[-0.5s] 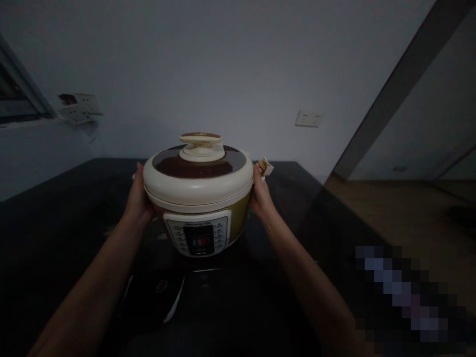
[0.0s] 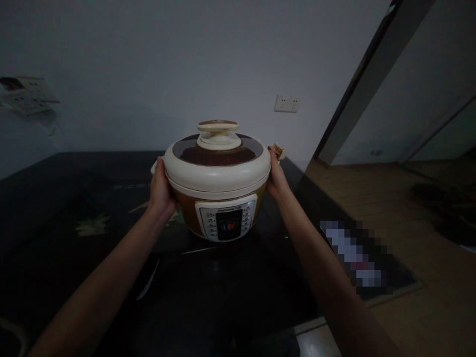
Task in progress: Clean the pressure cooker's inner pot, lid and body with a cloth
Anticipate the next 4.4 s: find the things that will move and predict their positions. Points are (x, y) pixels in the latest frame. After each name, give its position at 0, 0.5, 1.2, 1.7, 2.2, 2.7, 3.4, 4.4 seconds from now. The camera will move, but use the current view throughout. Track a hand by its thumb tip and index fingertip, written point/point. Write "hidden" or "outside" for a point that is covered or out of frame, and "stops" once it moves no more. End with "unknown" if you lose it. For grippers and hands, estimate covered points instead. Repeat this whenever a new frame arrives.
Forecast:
black cloth with white edging: (143, 283) (143, 283) (143, 283) (143, 283) (127, 286) (182, 284) (230, 278) hidden
left hand: (163, 158)/(178, 156) (169, 158)/(181, 156) (170, 159)/(181, 158) (159, 164)/(169, 162) (142, 260)/(145, 251) (186, 269)/(196, 263) (223, 267)/(235, 253) (174, 189)/(172, 179)
right hand: (271, 149)/(258, 150) (273, 151)/(261, 151) (270, 153)/(259, 153) (274, 153)/(260, 152) (278, 229)/(273, 222) (271, 242)/(267, 239) (269, 230)/(271, 213) (250, 208)/(263, 182)

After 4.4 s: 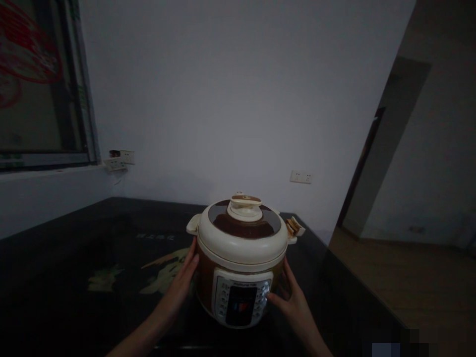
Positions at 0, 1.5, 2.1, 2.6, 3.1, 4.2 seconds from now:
left hand: (198, 253)/(196, 239) (229, 212)/(230, 208) (223, 212)/(230, 206) (221, 210)/(229, 205) (221, 209)/(229, 205) (258, 209)/(255, 204)
right hand: (269, 290)/(284, 256) (259, 202)/(260, 200) (259, 210)/(261, 208) (266, 217)/(266, 213) (266, 219)/(267, 216) (269, 296)/(275, 273)

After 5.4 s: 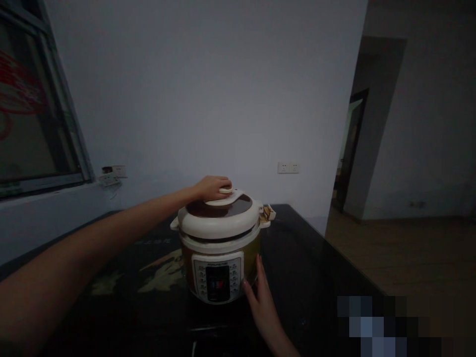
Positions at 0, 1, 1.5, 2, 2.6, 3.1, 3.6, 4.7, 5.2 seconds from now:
round pressure cooker lid: (219, 210) (262, 222) (296, 336) (310, 343) (309, 332) (309, 325) (311, 324) (313, 318) (306, 315)
right hand: (247, 279)/(257, 257) (336, 260)/(336, 235) outside/(361, 337) outside/(380, 346) (379, 345)/(372, 331) (372, 340)/(372, 326) (371, 341)/(372, 330) (378, 337)/(370, 324) unknown

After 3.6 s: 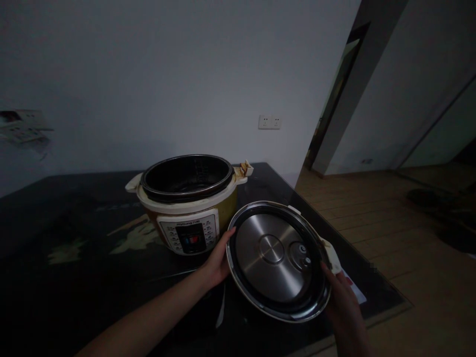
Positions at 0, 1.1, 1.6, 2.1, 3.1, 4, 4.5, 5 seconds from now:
left hand: (236, 231)/(247, 233) (240, 223)/(251, 228) (236, 222)/(246, 225) (236, 229)/(243, 230) (246, 254)/(249, 249) (136, 228)/(160, 223) (159, 167)/(158, 163) (162, 173)/(160, 168)

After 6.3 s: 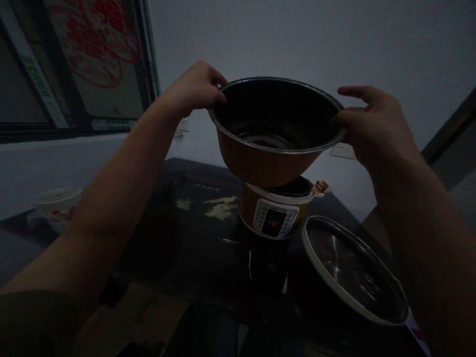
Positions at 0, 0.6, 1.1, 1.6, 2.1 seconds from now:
dark metal inner pot: (275, 127) (213, 217) (205, 233) stops
left hand: (224, 104)/(228, 94) (181, 187)/(183, 180) (185, 206)/(188, 201) (186, 207)/(188, 202) (190, 204)/(188, 202)
right hand: (328, 122)/(332, 92) (253, 207)/(252, 193) (240, 221)/(240, 216) (240, 224)/(239, 219) (249, 230)/(248, 223)

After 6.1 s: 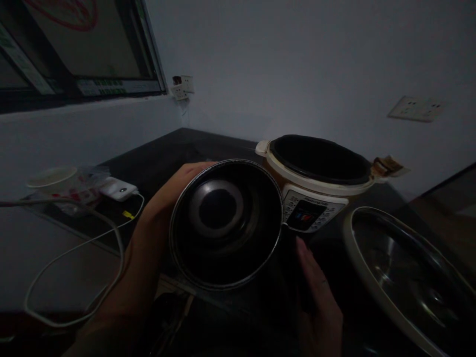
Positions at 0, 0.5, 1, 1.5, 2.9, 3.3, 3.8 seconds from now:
dark metal inner pot: (226, 223) (234, 241) (232, 225) (234, 222) (229, 227) (235, 234) (241, 241)
black cloth with white edging: (295, 254) (243, 275) (242, 262) (240, 259) (239, 264) (236, 257) (222, 256)
left hand: (220, 169)/(231, 169) (233, 181)/(248, 179) (184, 217)/(188, 194) (194, 230)/(187, 200) (235, 181)/(264, 174) (238, 188)/(272, 179) (243, 195)/(283, 187)
right hand: (298, 292)/(292, 252) (225, 303)/(220, 275) (231, 281)/(218, 265) (227, 283)/(216, 260) (213, 305)/(213, 259) (222, 265)/(218, 257) (207, 266)/(204, 249)

